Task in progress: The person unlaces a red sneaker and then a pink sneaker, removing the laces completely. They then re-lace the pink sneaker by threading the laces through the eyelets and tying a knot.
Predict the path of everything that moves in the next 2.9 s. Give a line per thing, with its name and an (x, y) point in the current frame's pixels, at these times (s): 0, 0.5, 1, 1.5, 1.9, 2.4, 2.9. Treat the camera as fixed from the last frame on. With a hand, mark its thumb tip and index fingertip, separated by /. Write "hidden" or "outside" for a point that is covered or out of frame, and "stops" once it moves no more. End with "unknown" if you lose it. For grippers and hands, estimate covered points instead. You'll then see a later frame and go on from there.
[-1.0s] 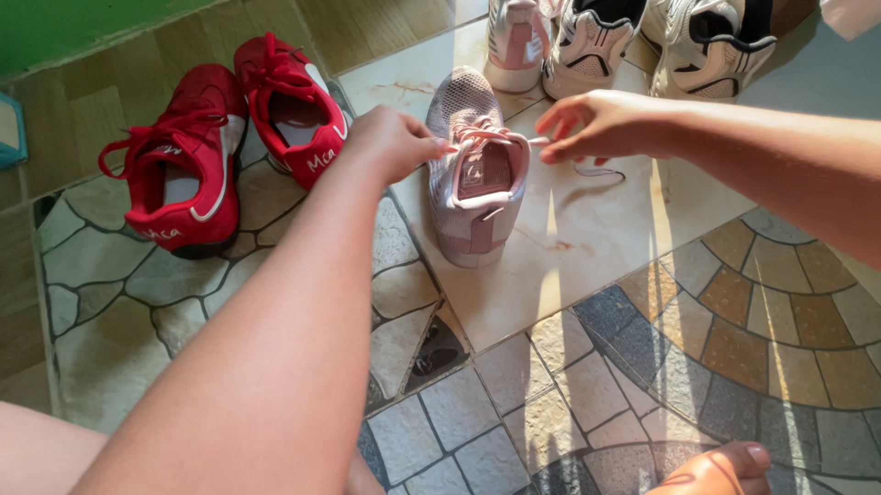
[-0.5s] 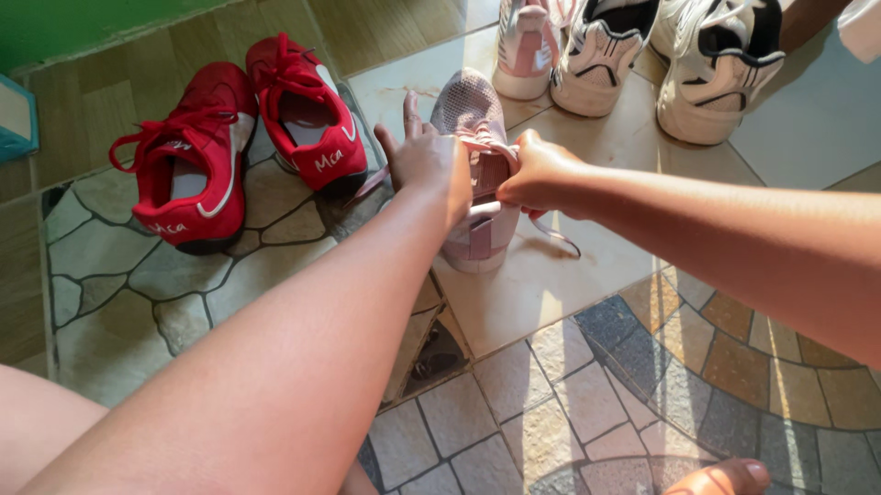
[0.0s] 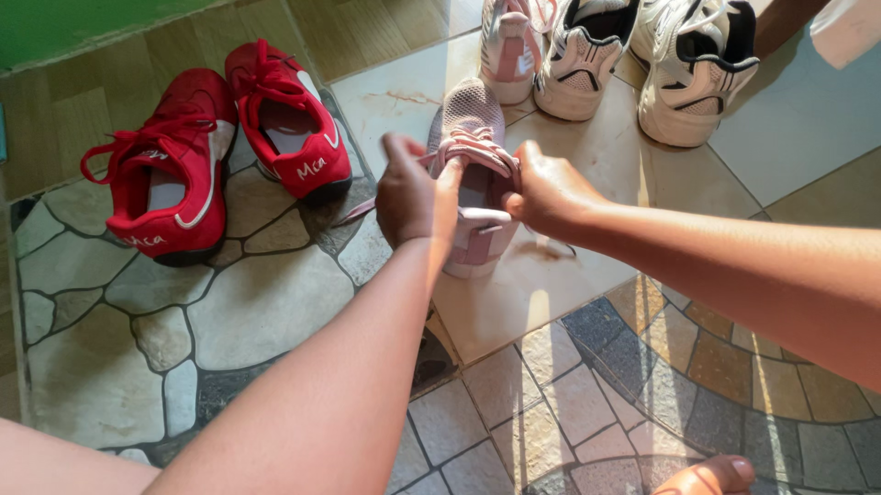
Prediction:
pink shoelace: (472, 147) (482, 143) (497, 116) (489, 111) (492, 120) (493, 139) (486, 130)
left hand: (458, 165)/(418, 161) (468, 152)/(458, 127) (492, 130)/(516, 126) (495, 87)/(496, 113) (495, 88)/(491, 96) (511, 128)/(497, 88) (468, 111)/(456, 106)
right hand: (506, 202)/(521, 170) (539, 155)/(557, 155) (507, 101)/(493, 99) (487, 103)/(494, 65) (491, 101)/(499, 79) (515, 117)/(497, 112) (527, 113)/(520, 107)

